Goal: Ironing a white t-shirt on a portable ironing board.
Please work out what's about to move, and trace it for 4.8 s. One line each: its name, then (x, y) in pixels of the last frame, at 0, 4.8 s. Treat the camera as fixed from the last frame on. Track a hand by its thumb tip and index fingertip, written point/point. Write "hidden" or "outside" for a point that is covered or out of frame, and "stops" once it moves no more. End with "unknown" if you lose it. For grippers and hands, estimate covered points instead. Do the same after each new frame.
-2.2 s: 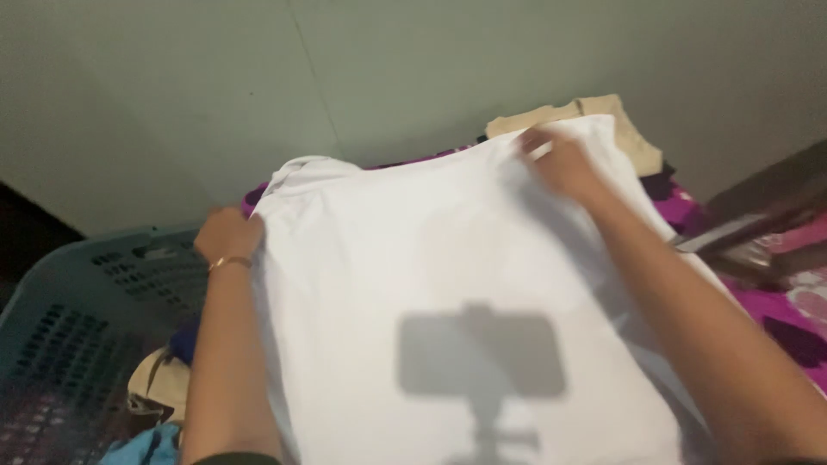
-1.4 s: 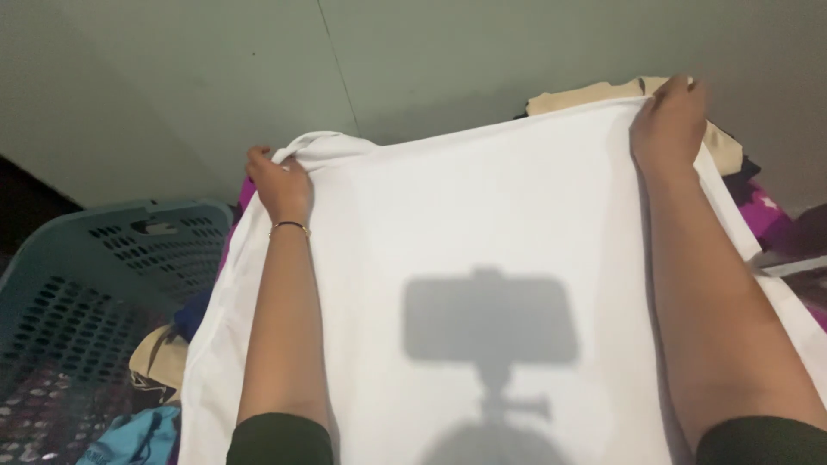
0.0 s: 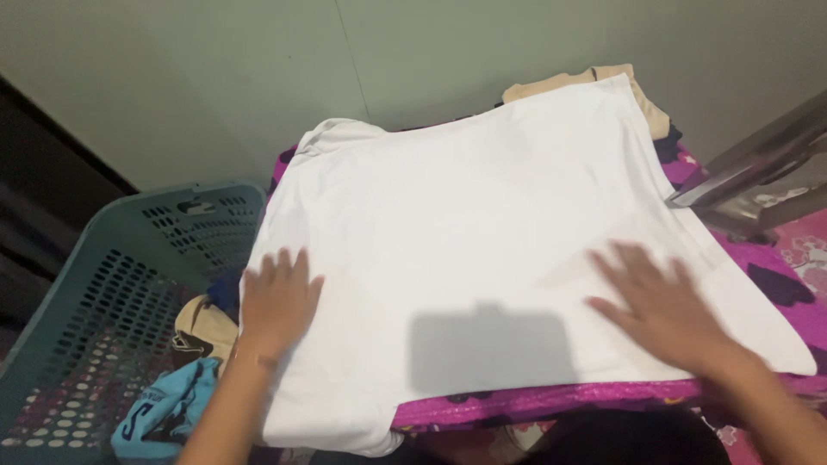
corded metal clothes iron: (760, 178) (566, 243)
right hand: (594, 306)/(592, 252) (515, 251)/(532, 222)

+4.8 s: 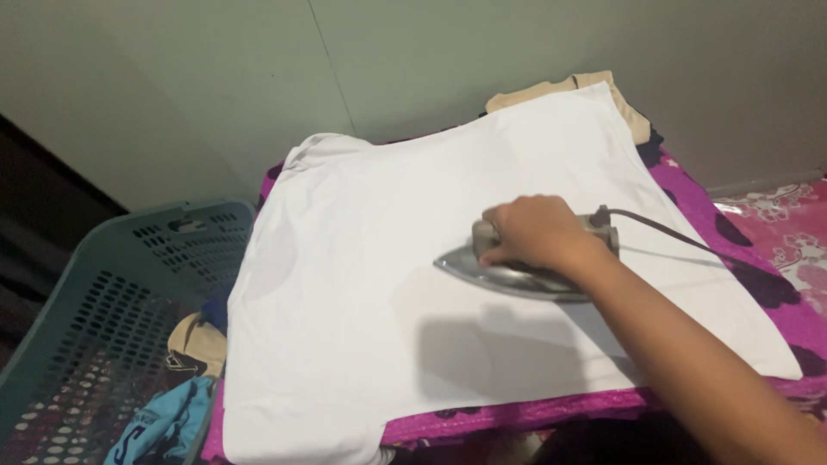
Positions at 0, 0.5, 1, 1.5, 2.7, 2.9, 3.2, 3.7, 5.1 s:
corded metal clothes iron: (527, 264) (491, 261) (482, 326) (451, 298) (374, 284) (370, 311) (332, 304) (338, 301) (340, 353)
right hand: (484, 270)/(500, 238) (451, 270)/(464, 239) (439, 337)/(444, 303) (406, 308)/(417, 274) (334, 293)/(346, 262) (328, 320)/(338, 284) (287, 320)/(298, 287) (287, 310)/(302, 280) (293, 371)/(307, 334)

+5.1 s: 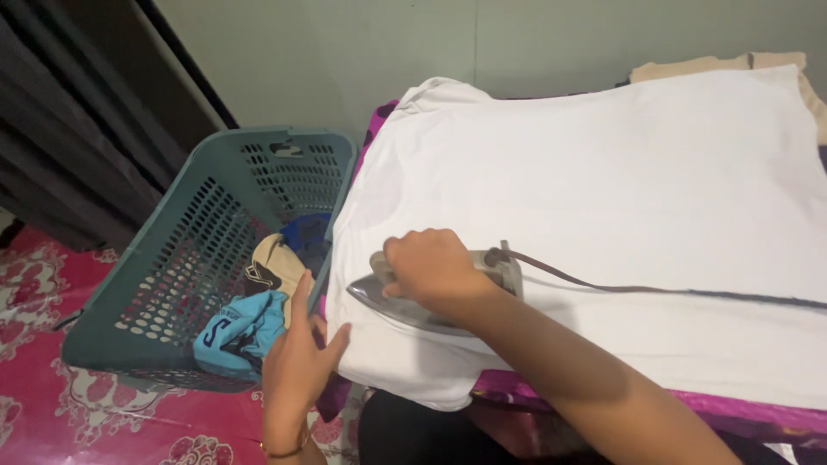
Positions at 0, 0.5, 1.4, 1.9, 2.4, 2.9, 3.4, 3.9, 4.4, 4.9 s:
corded metal clothes iron: (437, 294) (500, 297) (534, 247) (592, 292) (632, 340) (686, 321) (712, 287) (803, 311) outside outside
left hand: (346, 324)/(303, 273) (395, 347)/(388, 330) (545, 416)/(555, 363) (563, 418)/(567, 376) (565, 409)/(565, 406) (663, 441)/(674, 408) (680, 446)/(684, 418) outside/(769, 428) outside outside
right hand: (389, 298)/(408, 268) (446, 297)/(467, 262) (489, 240)/(512, 215) (540, 279)/(566, 252) (568, 327)/(585, 291) (626, 301)/(654, 269) (659, 273)/(692, 245) (738, 290)/(772, 257) (792, 307)/outside (791, 243)/outside

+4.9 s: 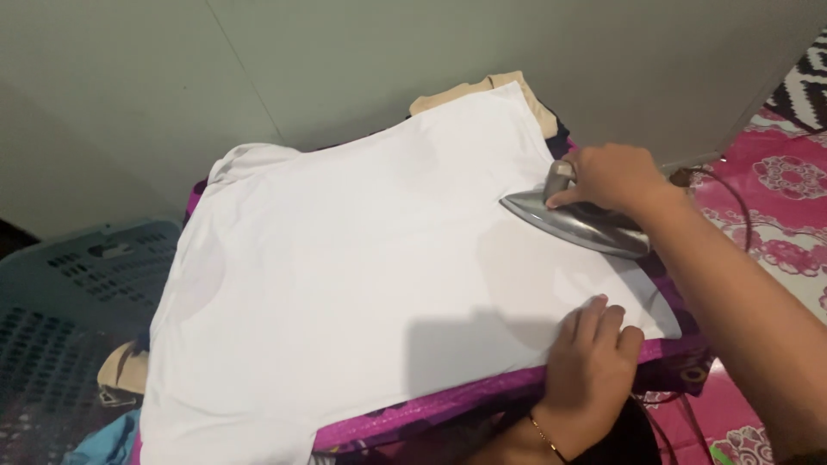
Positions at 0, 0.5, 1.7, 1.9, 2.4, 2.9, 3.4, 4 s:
corded metal clothes iron: (584, 213) (603, 241) (576, 332) (523, 311) (504, 273) (533, 313) (646, 188) (645, 91)
left hand: (628, 350)/(625, 343) (650, 382)/(642, 370) (471, 396)/(465, 378) (461, 397)/(457, 378) (455, 435)/(437, 379) (481, 431)/(472, 379) (489, 418)/(474, 375) (483, 402)/(479, 380)
right hand: (550, 215)/(572, 180) (564, 247)/(574, 211) (533, 342)/(531, 301) (492, 326)/(489, 285) (461, 284)/(467, 245) (492, 318)/(492, 272) (618, 167)/(638, 153) (644, 90)/(675, 85)

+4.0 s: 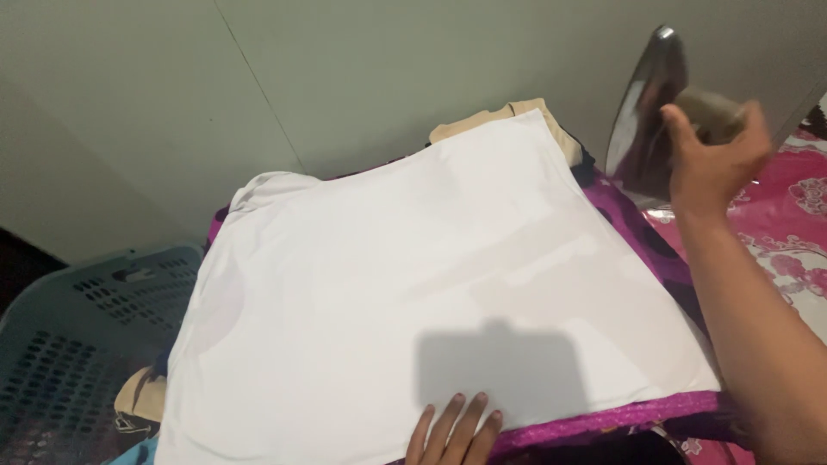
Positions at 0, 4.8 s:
white t-shirt: (413, 297) (435, 302)
corded metal clothes iron: (665, 127) (633, 152)
left hand: (496, 444)/(493, 420) outside

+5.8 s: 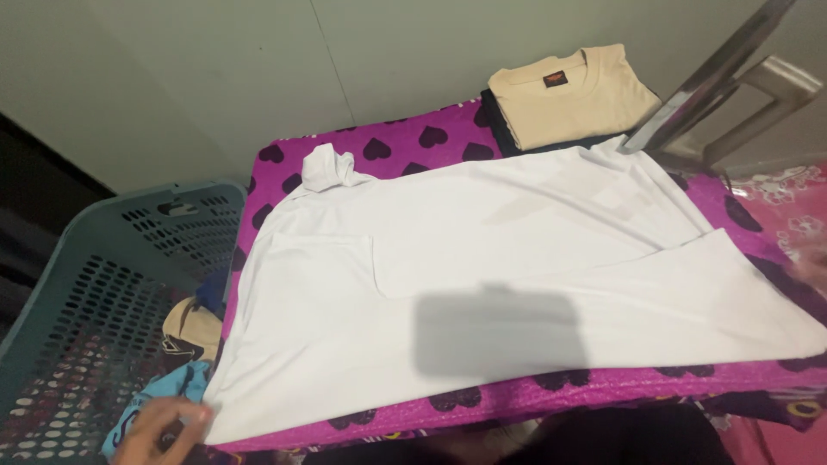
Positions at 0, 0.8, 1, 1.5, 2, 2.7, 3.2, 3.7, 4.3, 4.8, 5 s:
white t-shirt: (485, 274) (491, 268) (489, 265) (483, 253) (456, 253) (465, 261) (465, 261) (502, 269) (484, 260) (481, 253) (481, 253)
corded metal clothes iron: (724, 103) (724, 103) (724, 103) (724, 103) (724, 103) (724, 103) (724, 103) (724, 103) outside outside outside
left hand: (212, 422)/(208, 421) (291, 382)/(237, 342) (292, 382)/(239, 344) (235, 408)/(216, 404) (245, 419)/(229, 422) (270, 370)/(249, 342) (236, 411)/(205, 396) (311, 202)/(303, 185) (636, 142)/(619, 131) (653, 135)/(648, 109) (695, 156)/(694, 127)
right hand: (789, 252)/(790, 253) (719, 231)/(722, 226) (697, 220)/(708, 200) (332, 239)/(334, 226) (284, 237)/(279, 221) (349, 421)/(340, 410) (494, 273)/(482, 226) unknown

